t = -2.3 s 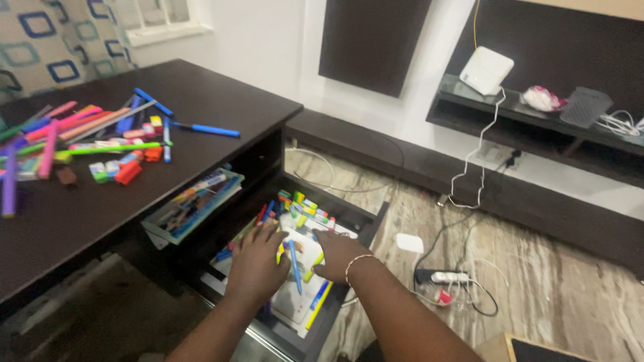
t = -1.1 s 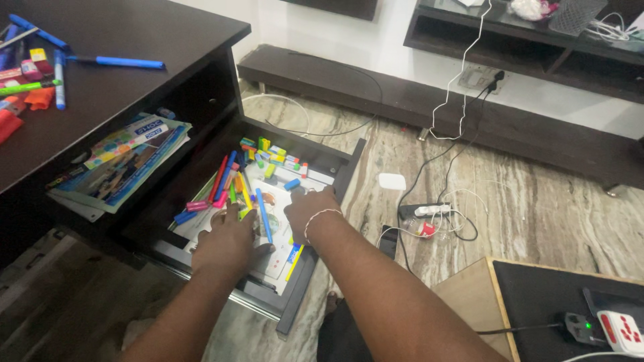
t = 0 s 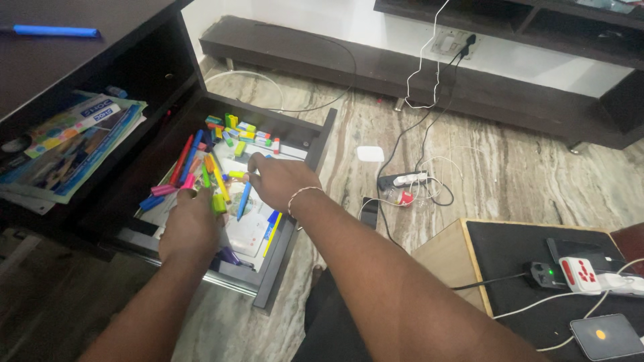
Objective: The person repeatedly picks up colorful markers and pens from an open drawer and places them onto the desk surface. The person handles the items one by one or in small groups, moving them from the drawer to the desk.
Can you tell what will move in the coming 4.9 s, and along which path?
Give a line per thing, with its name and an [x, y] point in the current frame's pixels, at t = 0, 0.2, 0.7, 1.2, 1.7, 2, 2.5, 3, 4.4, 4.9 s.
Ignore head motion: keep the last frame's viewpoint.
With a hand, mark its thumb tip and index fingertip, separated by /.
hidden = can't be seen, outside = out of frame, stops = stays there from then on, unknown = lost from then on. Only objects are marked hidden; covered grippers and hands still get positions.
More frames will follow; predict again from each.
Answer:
neon yellow pen: [238, 175] [237, 177] [242, 171] [239, 170] [242, 166] [238, 151] [254, 169] [244, 157] outside outside
dark brown pen: hidden hidden hidden hidden hidden hidden [203, 168] outside hidden hidden
left hand: [224, 220]/[210, 198] [215, 216]/[202, 191] [199, 195]/[184, 182] [195, 189]/[183, 181] [200, 190]/[190, 184] [206, 199]/[197, 181] [199, 197]/[195, 164] outside outside outside
right hand: [248, 177]/[256, 170] [247, 177]/[254, 170] [246, 180]/[254, 166] [246, 177]/[254, 167] [252, 176]/[254, 164] [257, 170]/[249, 152] [251, 173]/[246, 164] [242, 184]/[242, 164] outside outside

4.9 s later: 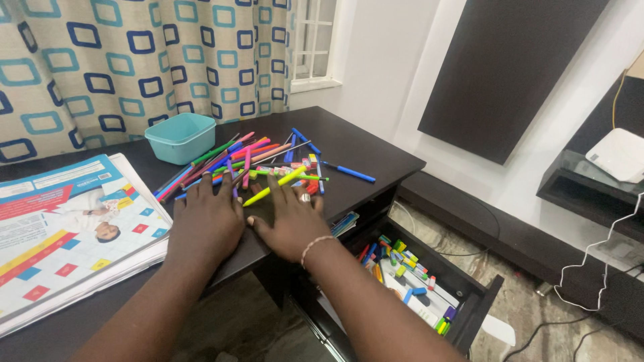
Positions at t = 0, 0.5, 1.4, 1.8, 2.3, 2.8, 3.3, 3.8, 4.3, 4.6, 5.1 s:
neon yellow pen: [274, 187] [250, 184] [249, 172] stops
blue pen with dark tip: [351, 172] [351, 172] [351, 172] [351, 172] [333, 169] [281, 162] [290, 154] stops
left hand: [237, 202]/[224, 174] [238, 195]/[225, 166] [254, 190]/[220, 165] [262, 194]/[221, 165] [231, 191]/[231, 167] [228, 193]/[233, 170] [238, 191]/[231, 174] [248, 181]/[236, 163] [263, 190]/[255, 170] [318, 225]/[314, 198] [395, 334]/[378, 291]
right hand: [252, 223]/[274, 175] [250, 204]/[255, 164] [287, 168]/[314, 154] [282, 168]/[303, 148] [342, 175]/[342, 170] [303, 179]/[283, 165] [296, 160]/[303, 147] [299, 163]/[309, 150] [309, 208]/[330, 176] [344, 247]/[355, 207] [409, 314]/[420, 282]

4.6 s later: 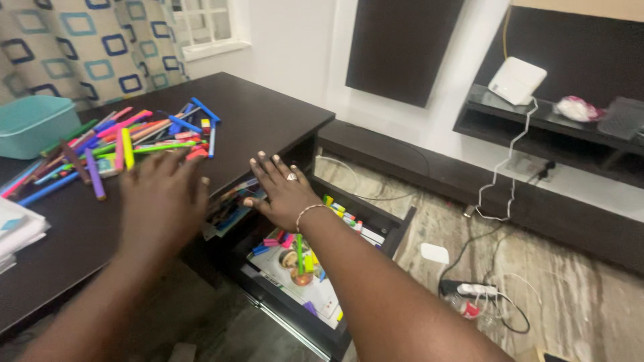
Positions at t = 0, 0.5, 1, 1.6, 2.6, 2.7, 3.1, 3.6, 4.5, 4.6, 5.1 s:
thin yellow pencil: hidden [353, 294] [353, 294] [353, 294] [354, 266] [356, 261] [356, 265] [352, 280] [292, 223] [264, 213] [149, 189]
neon yellow cap and pencil bunch: hidden [319, 258] [319, 258] [319, 258] hidden hidden hidden hidden [183, 147] [140, 132] outside
left hand: [204, 183]/[195, 156] [316, 272]/[298, 238] [338, 311]/[311, 248] [316, 283]/[304, 264] [318, 265]/[314, 244] [322, 264]/[316, 241] [327, 269]/[322, 245] [306, 252]/[299, 224] [172, 132]/[199, 161] [118, 115]/[153, 144] outside
right hand: [246, 201]/[254, 161] [331, 252]/[340, 222] [342, 306]/[343, 242] [341, 291]/[345, 254] [347, 241]/[344, 218] [348, 237]/[347, 214] [352, 236]/[354, 213] [353, 249]/[360, 223] [305, 197]/[315, 172] [282, 184]/[296, 154] [197, 172]/[208, 138]

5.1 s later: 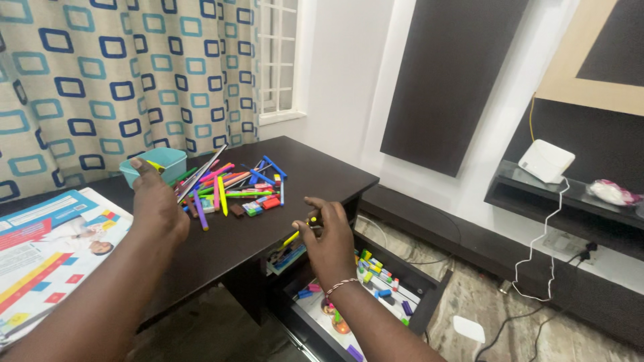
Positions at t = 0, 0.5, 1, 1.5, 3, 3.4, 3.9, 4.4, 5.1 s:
thin yellow pencil: [297, 234] [253, 203] [210, 172] [208, 202] [212, 185] stops
neon yellow cap and pencil bunch: [157, 168] [141, 165] [165, 171] [168, 175] hidden [130, 213] stops
left hand: [128, 161]/[151, 168] [119, 155]/[141, 171] [177, 175]/[159, 171] [166, 187]/[157, 162] [196, 190]/[178, 177] [196, 192]/[180, 177] [204, 193]/[189, 175] [238, 222]/[239, 192] [251, 247]/[251, 230]
right hand: [295, 224]/[306, 200] [247, 177]/[254, 157] [225, 158]/[232, 150] [233, 197]/[234, 194] [219, 206]/[222, 201] [219, 207]/[211, 203] [216, 205]/[208, 195] [212, 223]/[218, 208] [293, 274]/[293, 242]

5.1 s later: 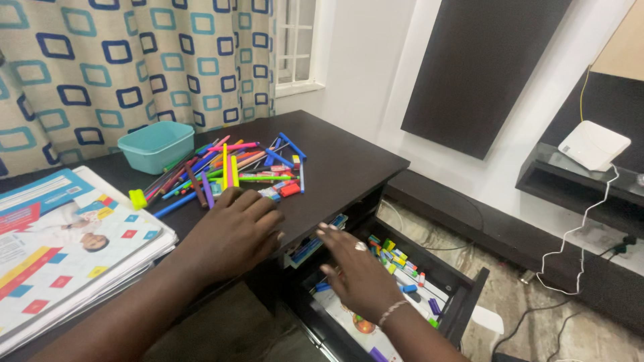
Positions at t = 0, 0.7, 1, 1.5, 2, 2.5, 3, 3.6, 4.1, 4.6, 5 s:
light blue marker: [401, 305] [401, 305] [404, 316] [408, 334] hidden hidden hidden hidden [394, 258] [380, 193] [289, 174]
pink highlighter cap: hidden hidden hidden [359, 292] hidden hidden hidden hidden [344, 226] [200, 202] hidden
left hand: [276, 240]/[275, 220] [368, 286]/[367, 251] [372, 314]/[367, 279] [365, 304]/[360, 290] [358, 301]/[356, 296] [349, 298]/[353, 296] [358, 289]/[356, 277] [355, 286]/[358, 273] [347, 251]/[354, 233] [207, 208]/[206, 194] [197, 208]/[202, 195]
right hand: [322, 270]/[322, 233] [395, 307]/[403, 269] [390, 325]/[388, 283] [401, 310]/[387, 292] [407, 302]/[388, 284] [407, 305]/[385, 291] [408, 304]/[385, 290] [392, 296]/[381, 288] [382, 264]/[370, 240] [341, 236]/[330, 230] [280, 225]/[276, 231]

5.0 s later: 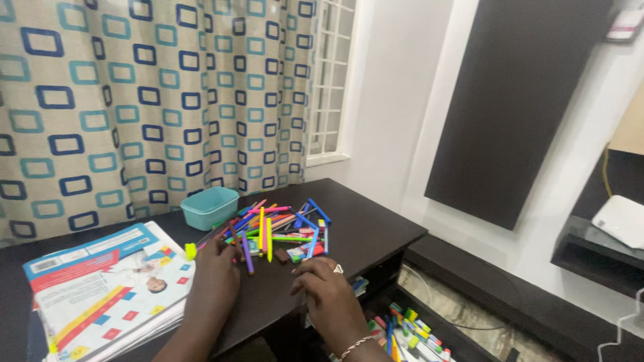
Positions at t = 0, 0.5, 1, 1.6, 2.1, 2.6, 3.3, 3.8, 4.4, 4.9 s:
light blue marker: [313, 243] [282, 236] [273, 232] [260, 236] [253, 246] [265, 290] stops
pink highlighter cap: hidden hidden hidden [223, 246] hidden hidden [226, 260] [226, 260] [226, 260] hidden
left hand: [232, 264]/[238, 253] [238, 274]/[232, 255] [241, 269]/[236, 255] [241, 273]/[233, 269] [243, 274]/[235, 269] [244, 269]/[236, 265] [312, 294]/[308, 280] [384, 354]/[386, 334] outside/[377, 338] outside/[375, 354]
right hand: [302, 287]/[298, 292] [290, 276]/[280, 272] [291, 264]/[274, 251] [282, 271]/[280, 257] [281, 269]/[283, 247] [284, 282]/[295, 254] [321, 332]/[322, 284] outside/[409, 334] outside/[431, 331] outside/[423, 348]

